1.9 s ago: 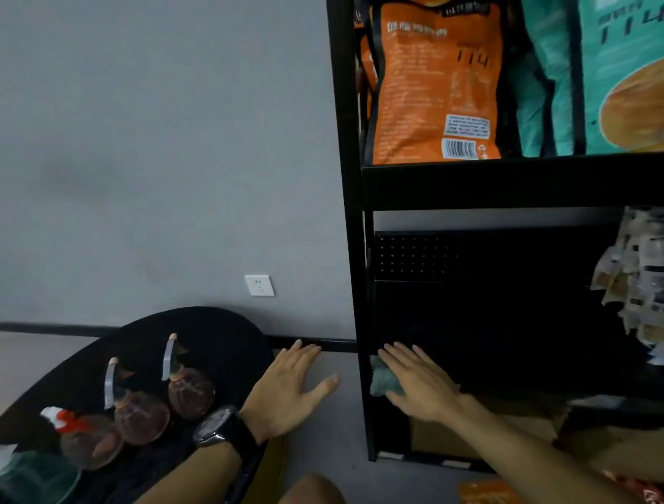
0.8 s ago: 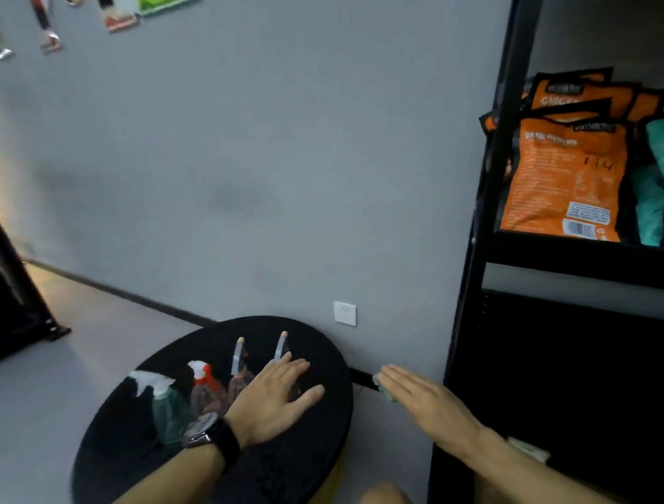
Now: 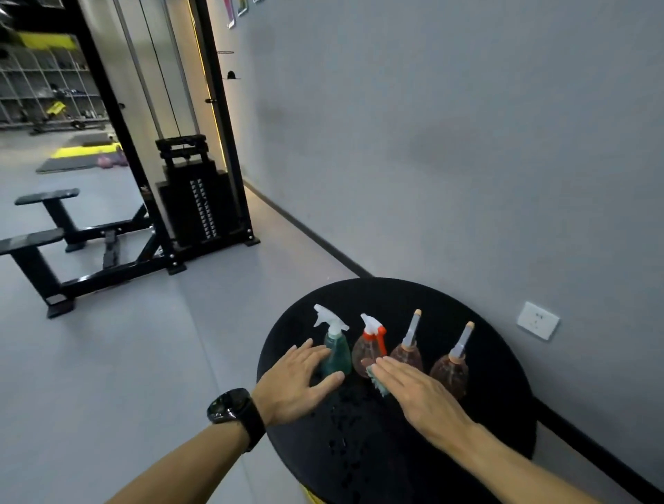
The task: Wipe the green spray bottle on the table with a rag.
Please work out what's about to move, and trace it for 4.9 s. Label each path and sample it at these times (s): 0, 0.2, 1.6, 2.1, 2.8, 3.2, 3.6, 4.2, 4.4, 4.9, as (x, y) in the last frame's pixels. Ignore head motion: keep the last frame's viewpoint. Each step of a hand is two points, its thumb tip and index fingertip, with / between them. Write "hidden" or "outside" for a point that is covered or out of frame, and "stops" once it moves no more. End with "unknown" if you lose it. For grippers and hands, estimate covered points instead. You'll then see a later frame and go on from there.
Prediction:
green spray bottle: (335, 348) (335, 348) (337, 350) (334, 355) (349, 367) (336, 373) (344, 388) (356, 395) (356, 406) (371, 394)
grey-green rag: (380, 379) (373, 377) (381, 394) (382, 390) (345, 323) (334, 342) (344, 357) (357, 369) (358, 383) (374, 374)
left hand: (342, 371)/(332, 344) (342, 369)/(332, 346) (343, 334)/(335, 342) (340, 335)/(333, 343) (344, 320)/(347, 320) (335, 322)/(359, 335) (337, 342)/(364, 353) (352, 354)/(374, 364) (354, 363)/(373, 373) (365, 364)/(380, 373)
right hand: (397, 391)/(371, 372) (390, 385)/(366, 366) (397, 400)/(377, 383) (399, 396)/(378, 378) (359, 332)/(344, 310) (329, 356)/(322, 324) (341, 372)/(334, 345) (350, 381)/(353, 353) (353, 394)/(355, 365) (370, 376)/(372, 350)

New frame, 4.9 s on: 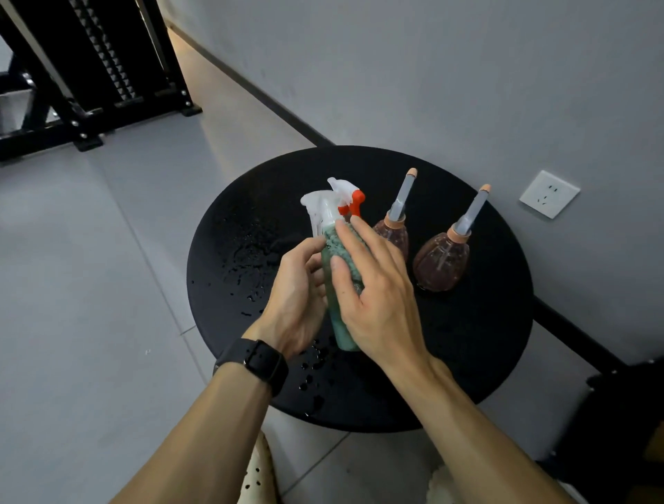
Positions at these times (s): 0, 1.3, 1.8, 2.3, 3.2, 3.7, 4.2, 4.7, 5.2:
green spray bottle: (338, 283) (338, 260) (324, 250) (329, 248) (328, 249) (338, 256) (324, 252) (334, 256) (324, 257)
grey-green rag: (344, 254) (345, 229) (330, 237) (337, 234) (336, 249) (343, 230) (336, 254) (340, 236) (326, 253)
left hand: (331, 240)/(353, 253) (319, 216)/(368, 228) (299, 203)/(356, 226) (313, 203)/(361, 222) (332, 197)/(341, 222) (332, 213)/(361, 231) (315, 193)/(349, 229) (330, 216)/(366, 229) (320, 214)/(352, 228)
right hand: (338, 256)/(341, 218) (335, 243)/(335, 204) (320, 254)/(324, 208) (328, 250)/(329, 208) (331, 266)/(332, 219) (338, 237)/(337, 198) (327, 264)/(328, 219) (330, 256)/(325, 213) (320, 265)/(321, 222)

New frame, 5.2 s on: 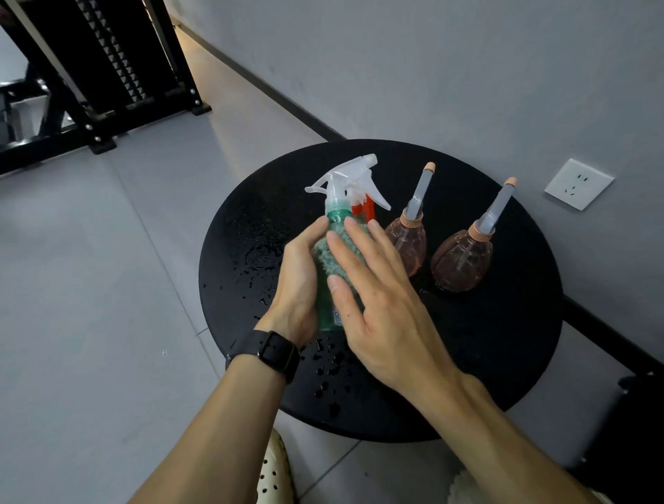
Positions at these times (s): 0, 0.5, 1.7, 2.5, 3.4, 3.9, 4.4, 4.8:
green spray bottle: (338, 262) (343, 261) (346, 260) (338, 255) (351, 263) (341, 252) (358, 262) (335, 251)
grey-green rag: (340, 260) (343, 258) (352, 249) (348, 252) (359, 236) (350, 251) (362, 231) (346, 256)
left hand: (333, 217)/(368, 230) (333, 218)/(371, 234) (344, 211)/(385, 231) (321, 200)/(368, 227) (338, 209)/(393, 234) (339, 202)/(375, 220) (355, 216)/(401, 235) (325, 202)/(370, 224)
right hand: (334, 273)/(334, 226) (336, 283)/(334, 239) (345, 263)/(342, 213) (343, 266)/(342, 217) (356, 246)/(356, 199) (348, 265)/(346, 214) (357, 244)/(356, 197) (340, 270)/(338, 221)

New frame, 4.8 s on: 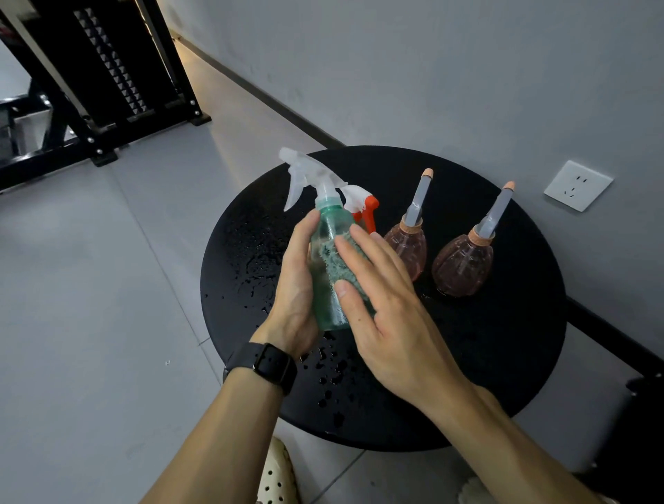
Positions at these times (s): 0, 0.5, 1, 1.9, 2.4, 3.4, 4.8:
green spray bottle: (335, 260) (354, 265) (345, 263) (364, 267) (335, 255) (344, 262) (323, 258)
grey-green rag: (345, 265) (362, 243) (357, 254) (376, 233) (351, 257) (357, 253) (338, 266)
left hand: (324, 212)/(369, 232) (349, 230)/(386, 243) (328, 214)/(373, 231) (350, 224)/(391, 237) (326, 209)/(358, 226) (333, 197)/(364, 228) (314, 201)/(353, 228)
right hand: (340, 279)/(337, 230) (357, 256)/(354, 212) (353, 264)/(353, 215) (369, 246)/(369, 203) (344, 270)/(345, 221) (349, 264)/(355, 213) (334, 284)/(335, 229)

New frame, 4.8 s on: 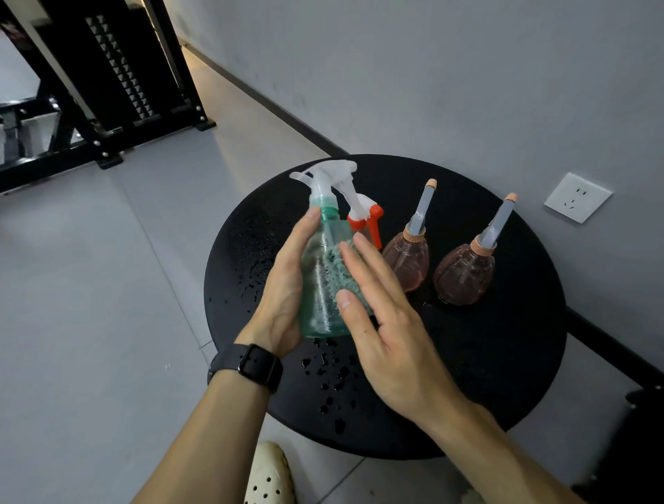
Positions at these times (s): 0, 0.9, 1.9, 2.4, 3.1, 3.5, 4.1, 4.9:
green spray bottle: (329, 265) (345, 270) (314, 263) (307, 256) (308, 259) (311, 262) (345, 299) (349, 306)
grey-green rag: (344, 273) (362, 255) (347, 245) (323, 269) (321, 268) (356, 253) (384, 233) (380, 240)
left hand: (322, 210)/(359, 236) (349, 228)/(376, 247) (283, 230)/(335, 240) (275, 230)/(332, 240) (280, 225)/(329, 237) (290, 220)/(327, 233) (360, 258)/(369, 264) (361, 268)/(377, 276)
right hand: (340, 291)/(343, 237) (358, 263)/(354, 221) (347, 260)/(356, 211) (321, 300)/(320, 253) (318, 296)/(316, 248) (356, 270)/(369, 224) (385, 249)/(395, 208) (384, 262)/(377, 221)

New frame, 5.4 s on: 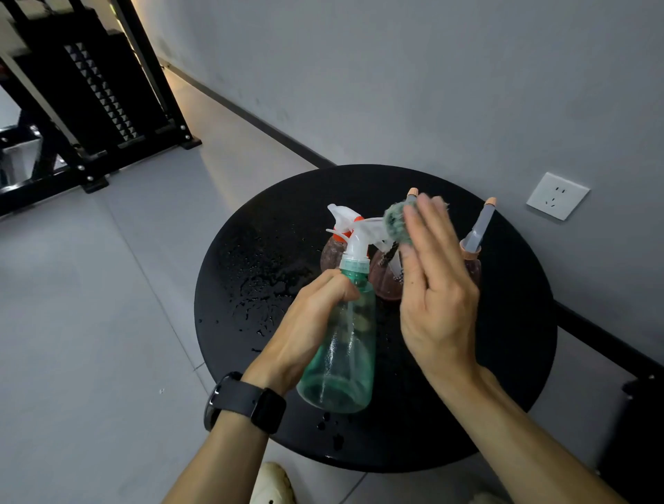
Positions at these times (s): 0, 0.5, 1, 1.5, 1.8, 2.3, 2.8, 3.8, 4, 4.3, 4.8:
green spray bottle: (344, 330) (344, 327) (328, 311) (341, 319) (329, 315) (320, 305) (311, 297) (331, 315) (335, 319) (330, 310) (348, 333)
grey-green rag: (400, 221) (367, 239) (385, 234) (367, 237) (381, 240) (360, 242) (363, 249) (403, 232) (398, 234) (392, 237) (386, 231)
left hand: (362, 290)/(363, 296) (356, 293)/(369, 298) (359, 273)/(339, 267) (374, 305)/(366, 274) (361, 305)/(350, 277) (355, 299)/(343, 273) (341, 295)/(333, 272) (355, 263)/(364, 264) (355, 262)/(338, 250) (336, 258)/(341, 245) (353, 265)/(366, 273)
right hand: (408, 245)/(416, 209) (376, 264)/(370, 227) (395, 260)/(390, 226) (382, 265)/(369, 226) (398, 258)/(385, 225) (384, 260)/(367, 222) (382, 265)/(365, 232) (416, 247)/(407, 215) (412, 251)/(402, 220) (408, 254)/(398, 220) (399, 246)/(391, 212)

